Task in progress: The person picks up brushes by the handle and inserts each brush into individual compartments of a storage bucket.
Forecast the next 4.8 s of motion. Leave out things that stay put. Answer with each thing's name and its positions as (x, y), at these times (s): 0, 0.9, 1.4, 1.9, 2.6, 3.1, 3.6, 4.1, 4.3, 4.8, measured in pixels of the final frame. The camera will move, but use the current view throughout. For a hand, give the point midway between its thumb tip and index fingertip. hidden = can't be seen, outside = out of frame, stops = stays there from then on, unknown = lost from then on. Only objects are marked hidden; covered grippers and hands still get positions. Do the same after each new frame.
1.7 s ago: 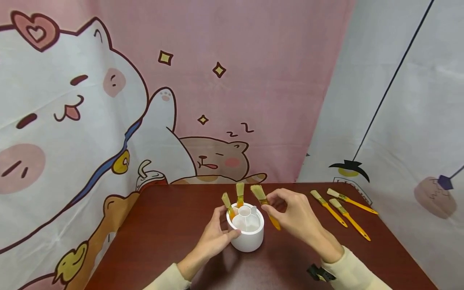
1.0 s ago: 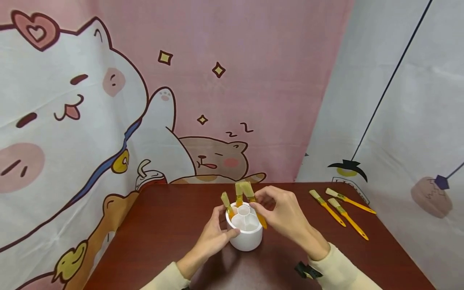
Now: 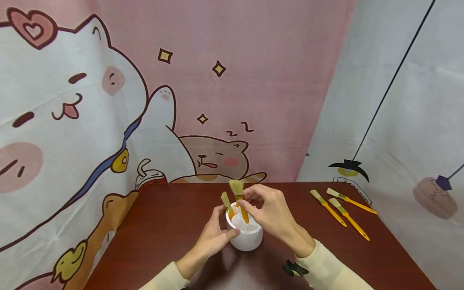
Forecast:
yellow-handled paintbrush: (240, 198) (240, 198) (240, 198) (240, 198) (240, 198) (243, 197) (249, 197) (251, 197) stops
yellow-handled paintbrush: (229, 207) (229, 207) (229, 207) (229, 207) (229, 207) (230, 205) (234, 200) (236, 199) stops
yellow-handled paintbrush: (241, 202) (237, 211) (237, 218) (235, 221) (234, 221) (231, 219) (230, 214) (230, 211) stops
right hand: (246, 201) (243, 211) (244, 221) (244, 225) (247, 222) (259, 215) (279, 207) (299, 200) (305, 198) (317, 201)

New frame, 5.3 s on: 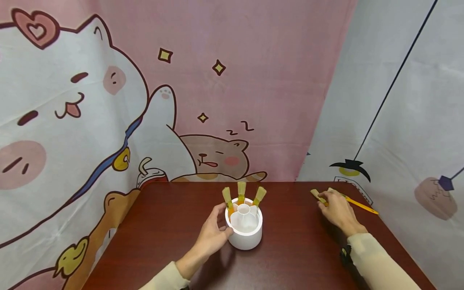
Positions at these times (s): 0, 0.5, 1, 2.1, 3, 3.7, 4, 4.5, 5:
yellow-handled paintbrush: (324, 202) (324, 202) (324, 202) (324, 203) (324, 202) (319, 201) (315, 201) (307, 202) (300, 207)
right hand: (324, 201) (327, 199) (328, 199) (327, 202) (327, 201) (322, 200) (318, 200) (309, 200) (301, 202)

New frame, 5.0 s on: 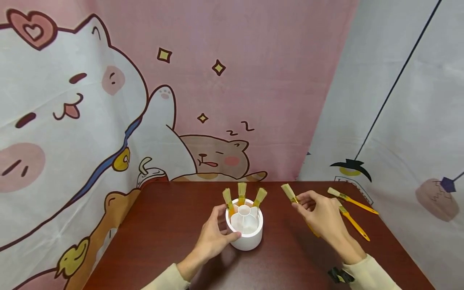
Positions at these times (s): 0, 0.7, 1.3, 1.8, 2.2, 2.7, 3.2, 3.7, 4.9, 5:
yellow-handled paintbrush: (300, 209) (269, 206) (252, 207) (241, 204) (239, 207) (237, 212) (233, 219) (232, 223) (230, 219) (230, 218)
right hand: (301, 203) (271, 207) (257, 205) (248, 204) (245, 207) (243, 213) (242, 222) (239, 227) (270, 215) (276, 214)

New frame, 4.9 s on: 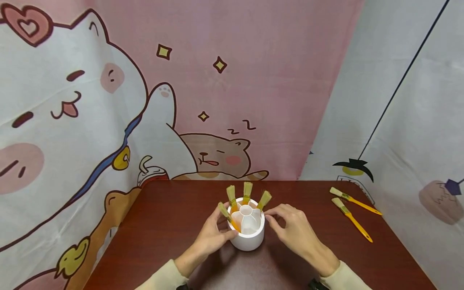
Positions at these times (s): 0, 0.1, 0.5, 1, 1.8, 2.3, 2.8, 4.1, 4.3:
yellow-handled paintbrush: (352, 218) (352, 218) (352, 218) (350, 216) (347, 214) (346, 215) (345, 216) (320, 218) (315, 217)
right hand: (272, 217) (278, 215) (305, 209) (331, 205) (352, 211) (352, 213) (348, 214) (320, 217) (316, 217)

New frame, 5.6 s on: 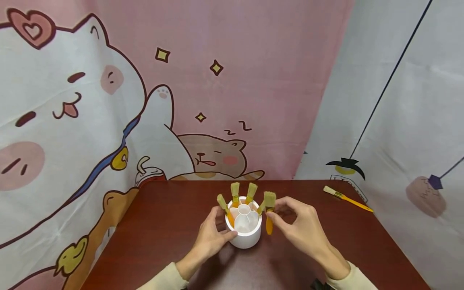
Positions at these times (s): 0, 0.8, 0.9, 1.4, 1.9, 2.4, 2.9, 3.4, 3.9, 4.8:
yellow-handled paintbrush: (270, 213) (245, 213) (245, 214) (241, 221) (238, 226) (234, 227) (228, 222) stops
right hand: (275, 213) (251, 215) (249, 215) (246, 221) (245, 227) (242, 230) (250, 225) (273, 208) (301, 190) (330, 194)

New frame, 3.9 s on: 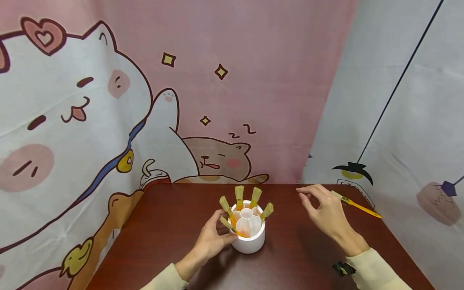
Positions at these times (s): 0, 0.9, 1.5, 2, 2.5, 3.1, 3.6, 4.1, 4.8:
yellow-handled paintbrush: (356, 205) (356, 205) (353, 205) (350, 205) (351, 211) (350, 214) (345, 213) (334, 216) (318, 217)
right hand: (305, 194) (336, 198) (348, 201) (353, 203) (355, 208) (352, 211) (347, 209) (336, 208) (322, 210)

